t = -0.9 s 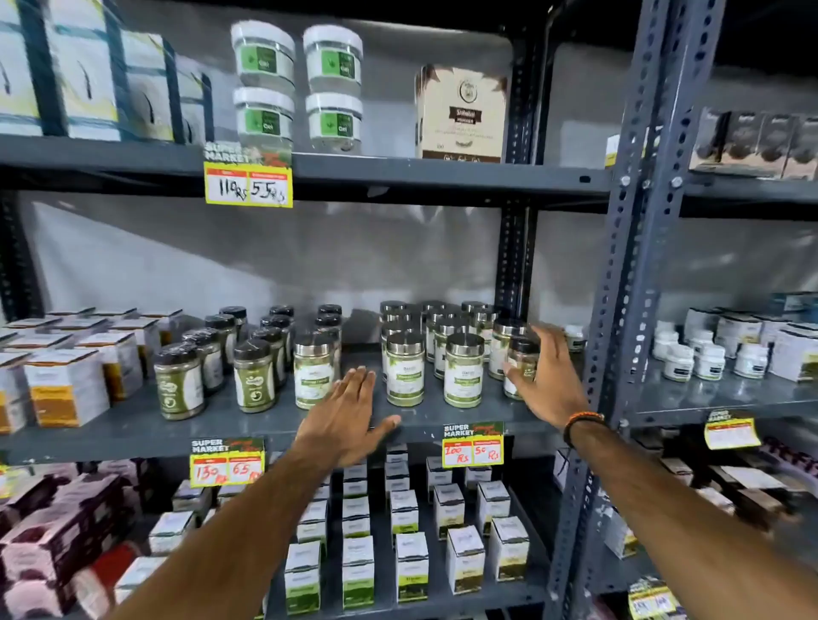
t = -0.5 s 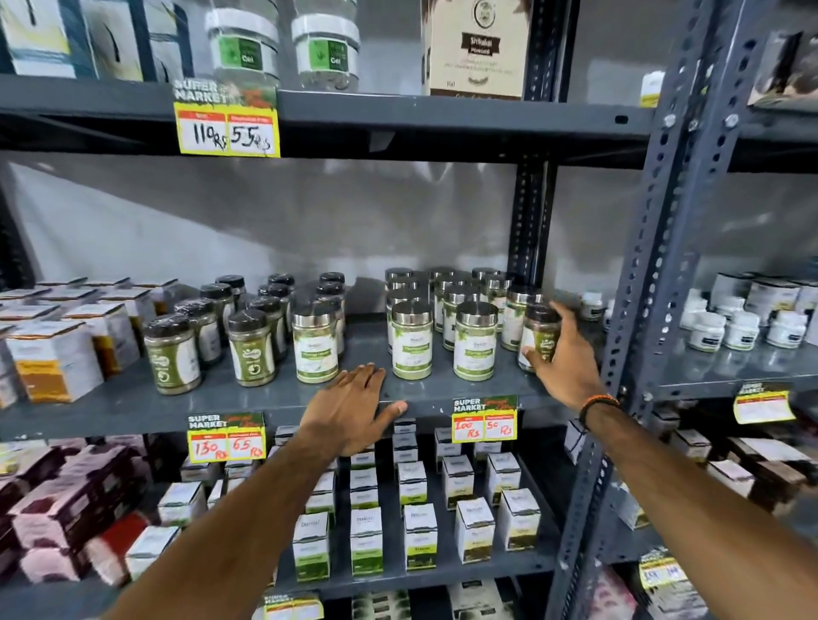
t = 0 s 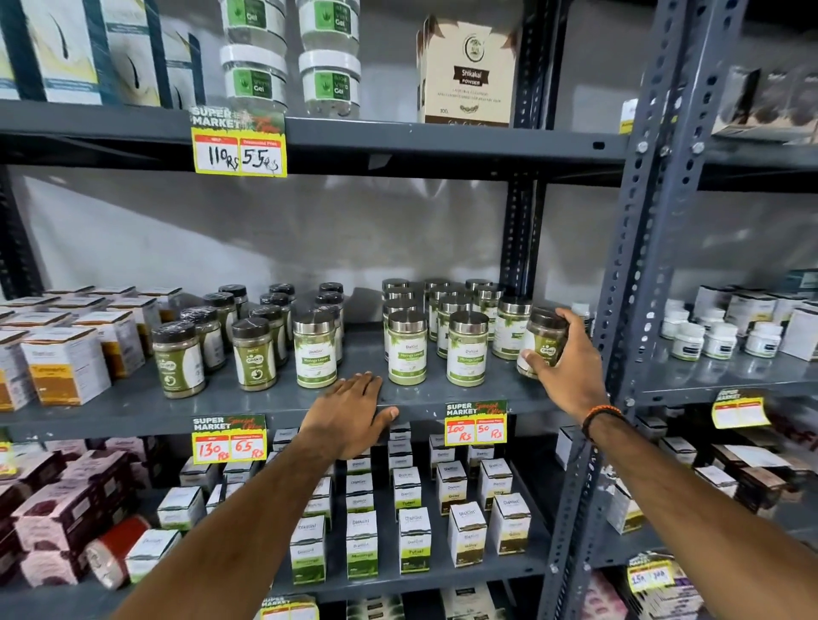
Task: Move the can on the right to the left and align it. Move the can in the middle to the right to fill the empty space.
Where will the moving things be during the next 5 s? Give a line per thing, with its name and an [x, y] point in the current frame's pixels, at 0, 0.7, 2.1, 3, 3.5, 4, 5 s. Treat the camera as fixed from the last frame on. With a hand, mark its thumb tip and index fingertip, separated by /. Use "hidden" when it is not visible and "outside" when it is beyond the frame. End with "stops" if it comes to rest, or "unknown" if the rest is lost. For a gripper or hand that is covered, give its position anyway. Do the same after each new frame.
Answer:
green jar with dark lid: [542, 344] [391, 345] [272, 368] stops
silver-lidded can with white and green label: [316, 350] [316, 350] [316, 350] [332, 349] [440, 335] [545, 355] [528, 347]
left hand: [394, 405]/[377, 373] [271, 386]/[253, 344] [154, 404]/[140, 388] [142, 398]/[124, 374] [271, 348]/[252, 311] [394, 381]/[369, 349] [387, 394]/[366, 370]
right hand: [525, 357]/[557, 312] [374, 359]/[402, 299] [290, 355]/[323, 331] [325, 376]/[351, 345] [431, 364]/[451, 336] [535, 387]/[555, 356] [513, 378]/[539, 367]

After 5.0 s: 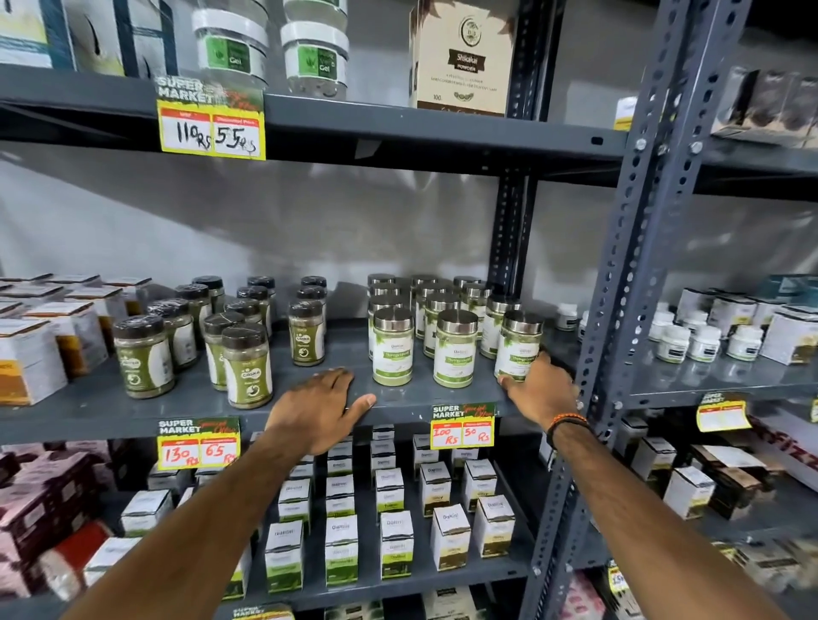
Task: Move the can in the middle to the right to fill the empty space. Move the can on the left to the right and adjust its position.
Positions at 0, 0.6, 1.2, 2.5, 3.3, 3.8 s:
green jar with dark lid: [247, 367] [247, 367] [247, 367] [245, 364] [289, 351] [295, 349]
silver-lidded can with white and green label: [518, 348] [516, 347] [516, 348] [488, 348] stops
left hand: [371, 396]/[349, 369] [372, 395]/[349, 371] [371, 406]/[355, 375] [131, 408]/[113, 380] [132, 410]/[115, 390] [132, 409]/[117, 386]
right hand: [501, 379]/[528, 369] [500, 376]/[524, 368] [502, 380]/[535, 354] [224, 397]/[252, 378] [267, 382]/[299, 379] [269, 383]/[301, 377]

